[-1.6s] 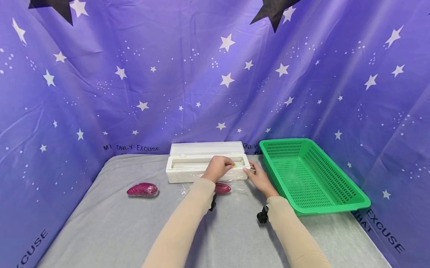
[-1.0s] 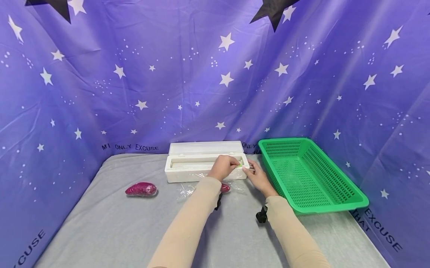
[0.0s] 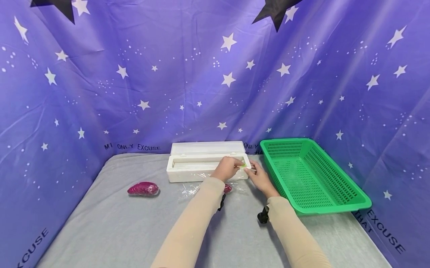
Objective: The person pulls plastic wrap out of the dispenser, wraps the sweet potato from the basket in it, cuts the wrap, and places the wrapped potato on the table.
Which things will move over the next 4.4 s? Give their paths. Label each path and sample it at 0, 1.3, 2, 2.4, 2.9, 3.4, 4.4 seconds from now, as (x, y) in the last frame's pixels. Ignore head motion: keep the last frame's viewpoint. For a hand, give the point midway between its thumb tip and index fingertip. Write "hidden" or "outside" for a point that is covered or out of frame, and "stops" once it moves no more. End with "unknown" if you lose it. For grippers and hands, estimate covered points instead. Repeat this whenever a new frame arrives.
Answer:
purple sweet potato: (228, 188) (228, 188) (228, 188) (228, 188) (217, 190) (217, 190) (218, 194)
clear plastic wrap sheet: (228, 184) (228, 184) (228, 184) (228, 184) (217, 184) (217, 185) (218, 190)
left hand: (245, 167) (246, 166) (229, 163) (220, 172) (212, 187) (211, 192) (212, 196)
right hand: (251, 165) (251, 164) (249, 163) (237, 173) (227, 185) (226, 190) (225, 193)

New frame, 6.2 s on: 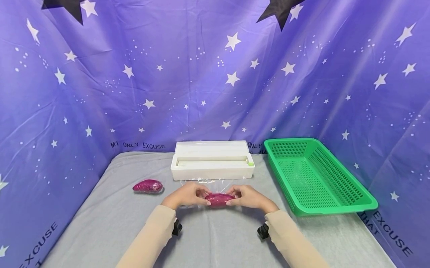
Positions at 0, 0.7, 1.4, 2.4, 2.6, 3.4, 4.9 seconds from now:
left hand: (213, 201) (212, 198) (216, 195) (217, 192) (217, 192) (217, 189) (218, 188)
right hand: (230, 202) (231, 199) (231, 196) (231, 192) (230, 194) (227, 197) (222, 194)

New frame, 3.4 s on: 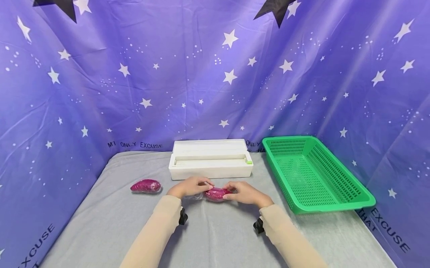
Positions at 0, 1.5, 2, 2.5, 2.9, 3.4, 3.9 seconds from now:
purple sweet potato: (217, 194) (217, 192) (218, 195) (218, 199) (219, 202) stops
clear plastic wrap sheet: (216, 194) (217, 192) (218, 195) (222, 203) (221, 207) stops
left hand: (216, 188) (216, 187) (212, 190) (212, 201) (214, 200) (216, 202) (218, 225)

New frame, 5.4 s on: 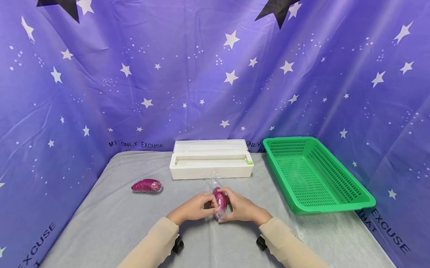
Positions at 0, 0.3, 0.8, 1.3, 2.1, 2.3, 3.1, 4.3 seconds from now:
left hand: (219, 212) (219, 211) (220, 215) (220, 206) (220, 200) (220, 200) (217, 194) (221, 191)
right hand: (221, 206) (220, 205) (222, 202) (222, 202) (222, 201) (222, 199) (222, 198) (223, 193)

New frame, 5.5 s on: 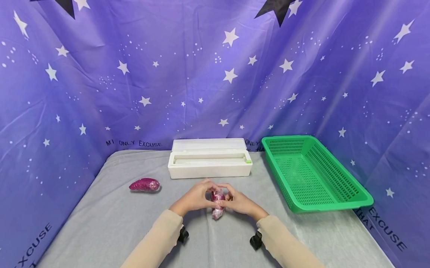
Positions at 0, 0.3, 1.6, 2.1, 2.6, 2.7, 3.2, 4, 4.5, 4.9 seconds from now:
left hand: (223, 201) (224, 203) (219, 199) (220, 199) (219, 201) (218, 201) (217, 202) (216, 210) (214, 205) (214, 197)
right hand: (220, 196) (221, 198) (226, 201) (225, 200) (225, 197) (226, 192) (227, 195) (228, 200) stops

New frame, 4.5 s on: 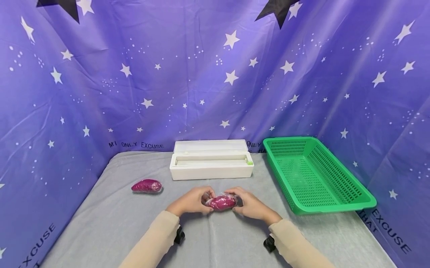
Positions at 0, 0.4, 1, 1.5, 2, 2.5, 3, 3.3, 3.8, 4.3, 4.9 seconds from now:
purple sweet potato: (222, 203) (222, 198) (223, 187) (222, 190) (221, 189) (218, 189) (214, 188) (209, 187) (190, 188) (168, 192) (148, 196)
clear plastic wrap sheet: (222, 203) (222, 198) (223, 187) (222, 190) (221, 189) (218, 189) (214, 188) (209, 187) (190, 188) (168, 192) (148, 196)
left hand: (216, 207) (216, 198) (215, 187) (215, 187) (217, 187) (216, 190) (211, 189) (204, 187) (183, 189) (161, 193) (139, 196)
right hand: (232, 202) (231, 200) (231, 187) (226, 192) (226, 191) (226, 188) (228, 191) (224, 191) (203, 191) (182, 195) (164, 199)

